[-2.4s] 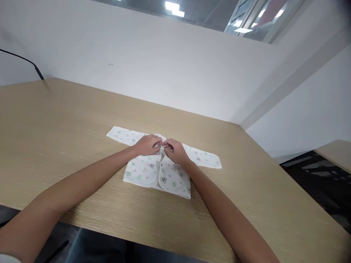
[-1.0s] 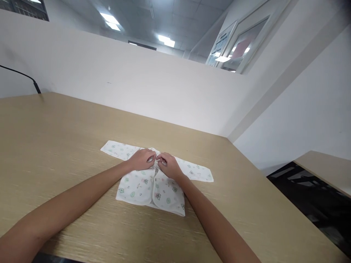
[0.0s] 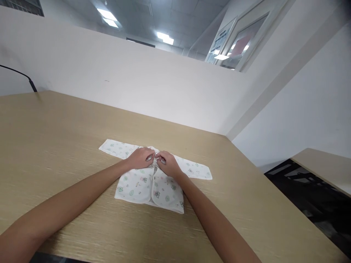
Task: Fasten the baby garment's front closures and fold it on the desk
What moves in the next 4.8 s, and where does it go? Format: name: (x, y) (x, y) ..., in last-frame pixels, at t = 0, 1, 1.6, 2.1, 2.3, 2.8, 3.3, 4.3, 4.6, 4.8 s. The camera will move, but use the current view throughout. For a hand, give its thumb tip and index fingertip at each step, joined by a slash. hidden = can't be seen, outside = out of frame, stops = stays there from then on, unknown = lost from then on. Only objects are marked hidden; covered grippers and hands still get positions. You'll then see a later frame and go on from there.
left hand: (152, 158)/(153, 159) (152, 158)/(152, 159) (147, 181)/(150, 178) (143, 199)/(143, 199) (142, 205)/(144, 204) (146, 196)/(154, 172) (144, 204)/(150, 170) (146, 187)/(152, 173) (146, 188)/(152, 172) (149, 174)/(149, 174)
right hand: (160, 160)/(156, 159) (160, 161)/(156, 159) (159, 183)/(162, 182) (161, 203)/(162, 204) (165, 209)/(167, 209) (160, 186)/(157, 169) (160, 193)/(158, 172) (148, 219)/(152, 220) (164, 187)/(161, 189) (162, 175)/(160, 174)

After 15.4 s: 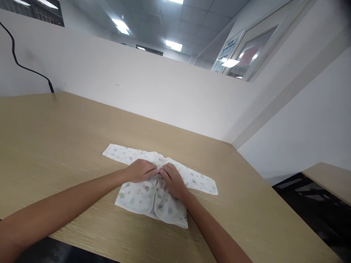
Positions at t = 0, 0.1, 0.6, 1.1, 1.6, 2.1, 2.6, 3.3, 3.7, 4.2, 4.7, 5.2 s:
left hand: (158, 170)/(151, 175) (158, 170)/(151, 175) (158, 171)/(153, 175) (158, 171)/(153, 175) (158, 171)/(153, 175) (158, 170)/(153, 175) (158, 170)/(153, 175) (158, 170)/(152, 175) (159, 178)/(150, 176) (160, 177)/(151, 176) (159, 177)/(150, 176) (159, 173)/(152, 176)

